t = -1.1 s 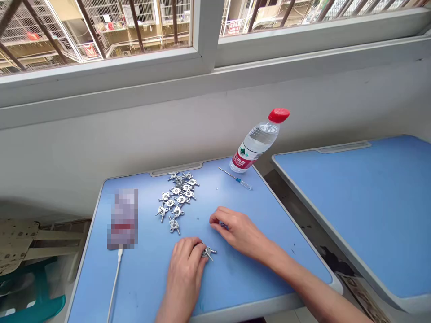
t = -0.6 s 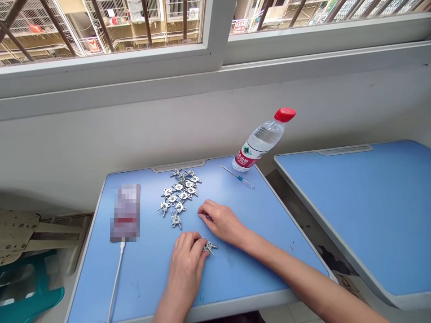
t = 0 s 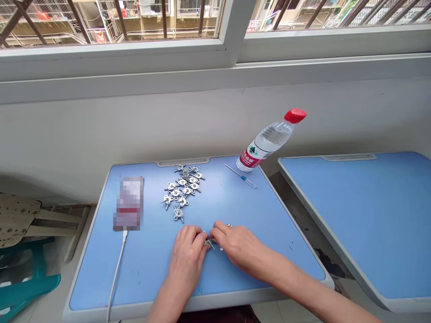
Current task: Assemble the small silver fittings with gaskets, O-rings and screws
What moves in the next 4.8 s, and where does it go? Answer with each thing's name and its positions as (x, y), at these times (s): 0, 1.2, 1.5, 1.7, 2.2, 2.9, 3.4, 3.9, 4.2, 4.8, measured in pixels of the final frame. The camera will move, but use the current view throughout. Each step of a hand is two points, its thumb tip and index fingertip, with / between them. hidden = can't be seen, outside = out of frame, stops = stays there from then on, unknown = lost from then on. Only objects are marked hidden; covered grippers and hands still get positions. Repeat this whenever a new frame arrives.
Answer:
small blue screwdriver: (221, 248) (228, 251) (229, 251) (229, 251) (238, 231) (230, 234) (230, 235) (224, 228) (221, 233) (222, 232)
right hand: (222, 235)/(218, 242) (225, 235)/(212, 241) (222, 237)/(213, 243) (224, 236)/(212, 242) (241, 223)/(234, 234) (233, 231)/(228, 239) (227, 235)/(221, 238) (220, 230)/(217, 232) (226, 231)/(211, 228) (225, 230)/(212, 227)

